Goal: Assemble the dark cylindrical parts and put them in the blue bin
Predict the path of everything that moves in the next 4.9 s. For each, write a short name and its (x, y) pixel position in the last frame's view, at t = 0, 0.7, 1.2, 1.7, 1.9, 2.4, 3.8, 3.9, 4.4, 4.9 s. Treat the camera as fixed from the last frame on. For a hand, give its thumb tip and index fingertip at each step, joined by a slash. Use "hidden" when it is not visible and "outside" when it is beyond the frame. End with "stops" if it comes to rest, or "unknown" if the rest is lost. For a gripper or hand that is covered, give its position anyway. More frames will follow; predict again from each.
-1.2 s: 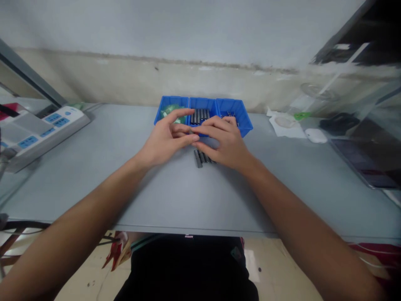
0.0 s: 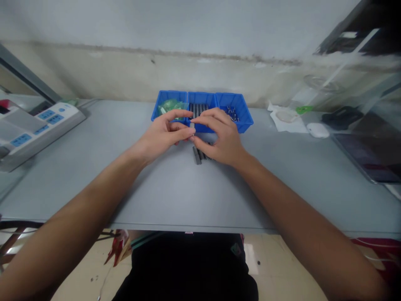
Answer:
dark cylindrical part: (192, 127) (206, 113) hidden hidden hidden (201, 113) hidden hidden hidden hidden
dark cylindrical part: (198, 160) (198, 160) (198, 160) (198, 160) (198, 160) (198, 160) (191, 153) (193, 153) (193, 152) (196, 131)
left hand: (197, 131)/(194, 117) (193, 149)/(192, 145) (203, 162)/(196, 147) (200, 163)/(197, 146) (200, 165)/(196, 145) (196, 162)/(195, 146) (191, 158)/(188, 146) (190, 157)/(188, 145) (189, 156)/(191, 142) (187, 150)/(192, 137)
right hand: (192, 134)/(189, 124) (211, 119)/(206, 117) (206, 121)/(207, 117) (203, 120)/(205, 116) (200, 115)/(206, 116) (204, 115)/(202, 117) (197, 130)/(196, 135) (194, 138)/(197, 142) (192, 143)/(197, 149) (197, 134)/(197, 132)

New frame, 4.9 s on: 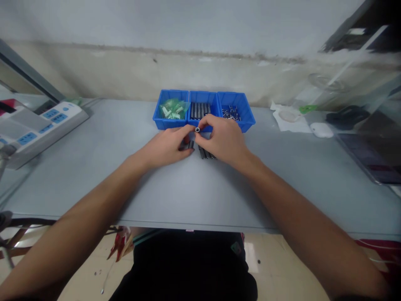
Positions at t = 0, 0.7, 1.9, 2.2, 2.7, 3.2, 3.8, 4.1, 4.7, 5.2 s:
dark cylindrical part: (191, 145) (191, 145) (191, 145) (191, 145) (191, 145) (191, 146) (191, 142) (191, 140) (193, 131) (196, 130)
left hand: (188, 149)/(193, 137) (196, 126)/(189, 133) (197, 145)/(197, 127) (196, 145)/(197, 128) (195, 144)/(196, 128) (193, 155)/(195, 150) (192, 148)/(195, 144) (192, 146)/(195, 140) (193, 133)/(192, 126) (197, 130)/(192, 124)
right hand: (199, 134)/(199, 132) (196, 128)/(188, 123) (212, 121)/(216, 114) (205, 120)/(213, 113) (203, 114)/(211, 108) (199, 105)/(205, 107) (211, 121)/(210, 126) (204, 127)/(205, 132) (199, 138)/(193, 129) (195, 137)/(193, 130)

